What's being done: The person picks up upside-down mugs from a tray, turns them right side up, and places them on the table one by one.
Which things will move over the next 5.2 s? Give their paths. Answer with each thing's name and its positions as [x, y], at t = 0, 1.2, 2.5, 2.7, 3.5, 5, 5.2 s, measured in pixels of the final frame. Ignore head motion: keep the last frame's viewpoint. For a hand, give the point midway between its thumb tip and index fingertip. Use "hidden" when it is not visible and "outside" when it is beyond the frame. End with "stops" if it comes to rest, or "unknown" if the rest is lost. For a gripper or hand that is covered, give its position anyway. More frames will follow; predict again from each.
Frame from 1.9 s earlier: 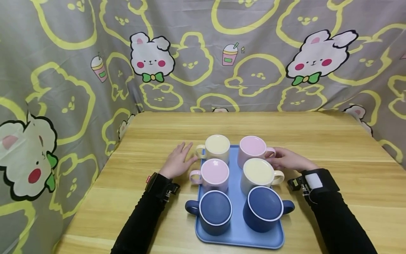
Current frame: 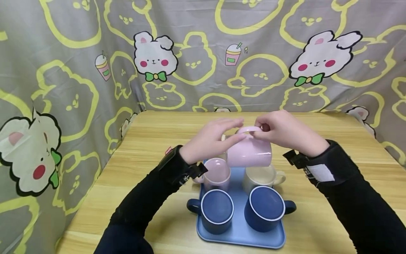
pink mug: [249, 151] [205, 139] [167, 131] [168, 130] [165, 130] [164, 126] [164, 126]
left hand: [250, 129] [199, 119] [160, 129] [162, 132] [162, 138] [171, 140] [176, 154]
right hand: [260, 135] [287, 125] [293, 158] [291, 160] [290, 159] [296, 161] [291, 170]

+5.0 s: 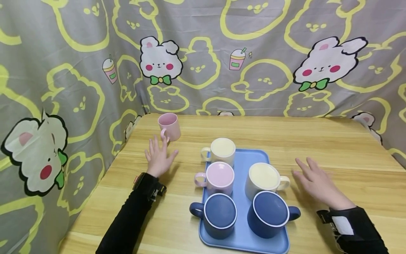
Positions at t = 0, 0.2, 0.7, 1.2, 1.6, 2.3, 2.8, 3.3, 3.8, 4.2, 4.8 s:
cream mug: [263, 180] [263, 180] [263, 180] [260, 175] [275, 164] [268, 174] [258, 176] [234, 148] [212, 128] [199, 124] [195, 130]
left hand: [174, 143] [180, 157] [181, 163] [182, 164] [188, 155] [278, 152] [279, 156] [240, 125] [196, 115] [188, 121] [189, 129]
right hand: [300, 166] [295, 175] [285, 190] [289, 181] [298, 161] [280, 160] [276, 156] [299, 144] [317, 156] [313, 163] [309, 165]

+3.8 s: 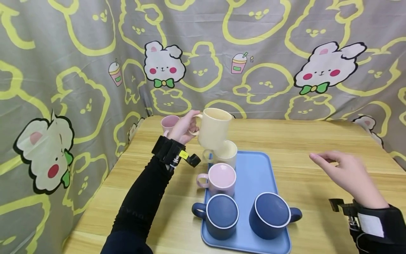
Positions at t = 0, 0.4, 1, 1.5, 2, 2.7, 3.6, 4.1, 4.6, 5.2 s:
cream mug: [214, 129] [201, 126] [198, 132] [198, 129] [198, 128] [192, 129] stops
dark blue mug: [270, 215] [270, 215] [270, 215] [270, 215] [270, 215] [270, 215] [270, 215] [270, 216] [272, 210] [275, 201]
left hand: [199, 117] [190, 123] [192, 131] [199, 134] [199, 134] [186, 163] [182, 172] unknown
right hand: [318, 158] [314, 164] [310, 166] [309, 169] [302, 177] [293, 172] [300, 205] [296, 227] [300, 203] [284, 188]

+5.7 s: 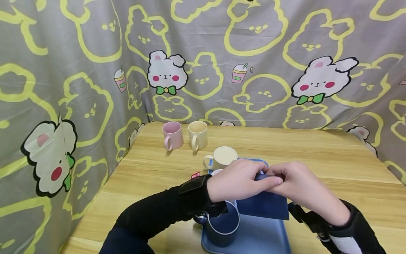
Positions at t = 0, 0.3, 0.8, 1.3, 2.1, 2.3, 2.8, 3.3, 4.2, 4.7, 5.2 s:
dark blue mug: [263, 203] [252, 191] [237, 139] [224, 127] [223, 134] stops
left hand: [279, 181] [275, 170] [228, 122] [215, 121] [228, 134] [229, 137] [230, 139] [231, 141] [230, 142] [228, 143] [227, 142]
right hand: [273, 185] [276, 171] [307, 160] [305, 164] [304, 163] [303, 163] [299, 165] stops

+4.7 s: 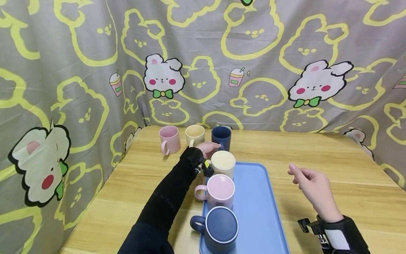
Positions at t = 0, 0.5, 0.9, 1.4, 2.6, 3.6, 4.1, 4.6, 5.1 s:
cream mug: [223, 164] [223, 164] [223, 164] [223, 164] [229, 164] [238, 170] [240, 160] [246, 152] [246, 145]
left hand: [226, 146] [224, 145] [198, 154] [175, 174] [215, 161] [232, 157] [212, 147] [178, 168] [169, 176]
right hand: [295, 169] [296, 170] [295, 176] [286, 183] [287, 178] [235, 161] [251, 149] [262, 151] [256, 147]

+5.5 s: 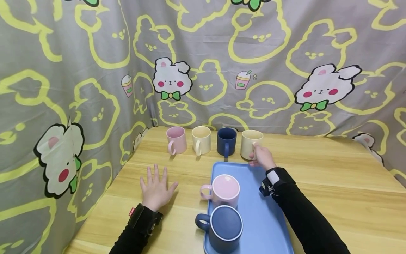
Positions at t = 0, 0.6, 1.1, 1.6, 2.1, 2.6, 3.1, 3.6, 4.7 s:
pink mug: [226, 191] [226, 191] [226, 191] [226, 191] [226, 191] [225, 191] [229, 190] [233, 186] [235, 189]
right hand: [257, 150] [256, 153] [265, 149] [300, 175] [300, 185] unknown

